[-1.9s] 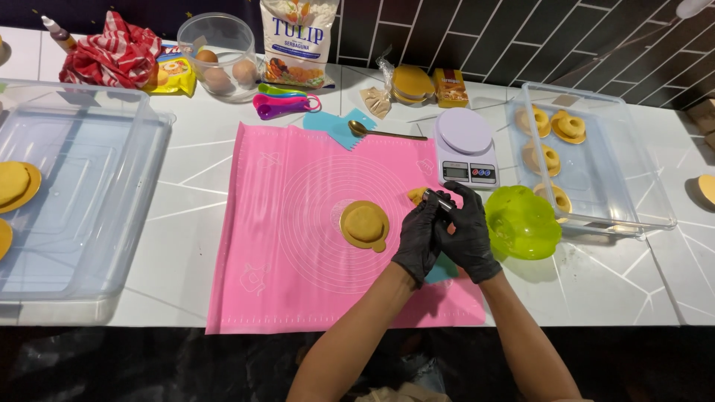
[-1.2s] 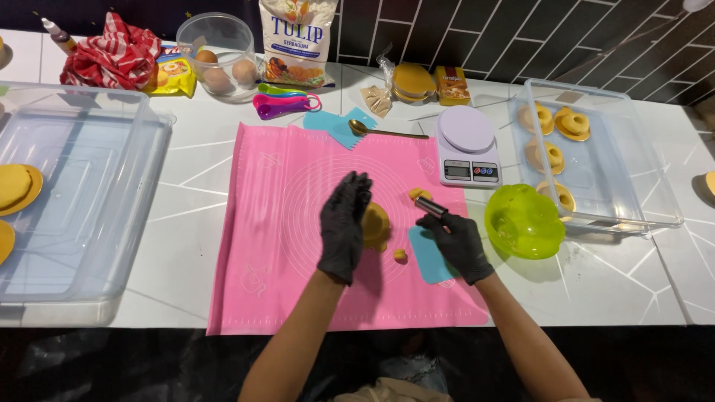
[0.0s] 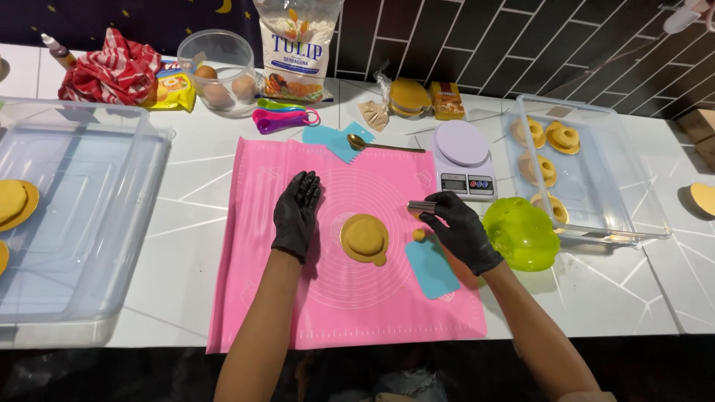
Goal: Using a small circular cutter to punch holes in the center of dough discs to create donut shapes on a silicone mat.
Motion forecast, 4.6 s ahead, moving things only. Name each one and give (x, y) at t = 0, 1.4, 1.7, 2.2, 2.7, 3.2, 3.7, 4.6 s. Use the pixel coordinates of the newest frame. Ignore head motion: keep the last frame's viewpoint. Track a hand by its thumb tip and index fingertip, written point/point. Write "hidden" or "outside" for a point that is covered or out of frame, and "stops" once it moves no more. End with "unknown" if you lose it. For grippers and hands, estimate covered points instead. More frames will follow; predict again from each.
small metal cylindrical cutter: (422, 207) (369, 229) stops
left hand: (296, 183)/(303, 175) (299, 188)/(305, 177) (301, 189)/(304, 177) (304, 188)/(306, 175) (376, 221)/(368, 187) (382, 229)/(382, 202) (382, 231)/(382, 210) (377, 230)/(378, 209)
right hand: (416, 214)/(419, 211) (371, 231)/(363, 215) (370, 234)/(361, 218) (369, 234)/(359, 218) (373, 237)/(369, 216) stops

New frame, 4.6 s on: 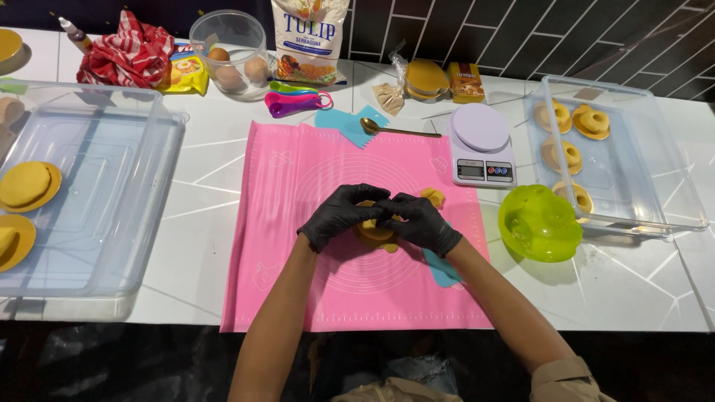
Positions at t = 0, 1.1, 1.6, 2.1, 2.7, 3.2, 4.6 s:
small metal cylindrical cutter: (381, 217) (379, 214) (384, 201) (433, 180) (443, 203) (444, 197) (417, 173)
left hand: (386, 214)/(388, 193) (374, 249)/(376, 196) (373, 251)/(376, 197) (374, 216)/(368, 179) (444, 201)/(451, 200) (443, 205)/(449, 200) (344, 194)/(354, 175)
right hand: (383, 221)/(377, 204) (377, 217)/(378, 202) (385, 196)/(389, 181) (437, 174)/(438, 171) (443, 209)/(443, 209) (444, 195)/(445, 187) (420, 171)/(424, 164)

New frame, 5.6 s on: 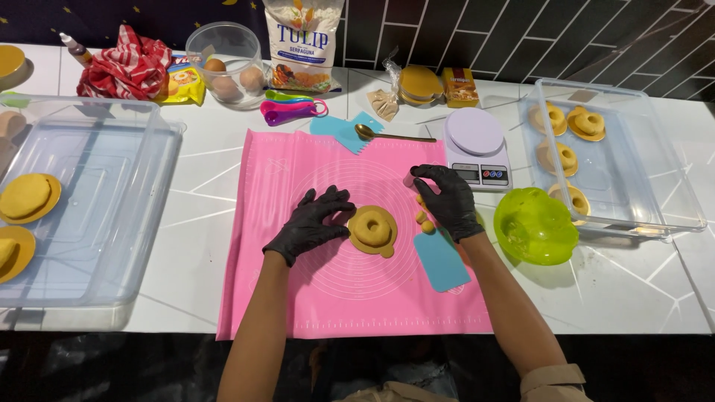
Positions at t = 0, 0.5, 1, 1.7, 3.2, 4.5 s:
left hand: (352, 233)/(354, 207) (357, 243)/(347, 203) (383, 278)/(348, 216) (380, 274)/(357, 213) (387, 278)/(348, 219) (395, 285)/(353, 221)
right hand: (415, 180)/(412, 171) (419, 188)/(420, 169) (380, 249)/(377, 206) stops

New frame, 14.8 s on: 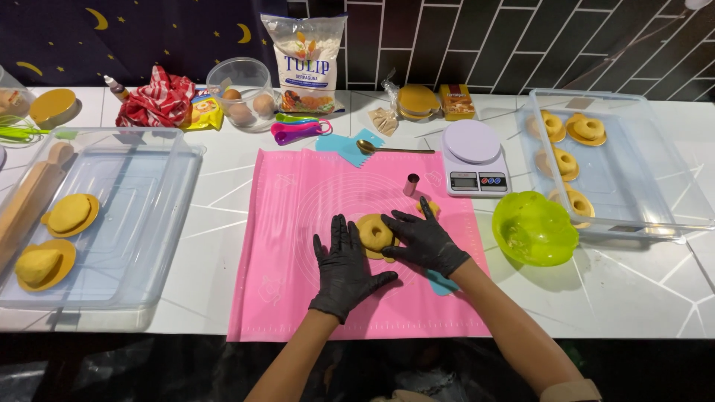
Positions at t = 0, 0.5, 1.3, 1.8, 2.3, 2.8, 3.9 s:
left hand: (400, 278)/(352, 221) (403, 282)/(360, 222) (405, 284)/(359, 221) (406, 282)/(357, 226) (401, 279)/(353, 222) (409, 280)/(365, 222) (372, 264)/(342, 212)
right hand: (381, 252)/(380, 215) (381, 251)/(380, 215) (381, 252)/(380, 216) (380, 252)/(379, 217) (380, 252)/(380, 217) (381, 252)/(380, 216) (388, 216)/(381, 213)

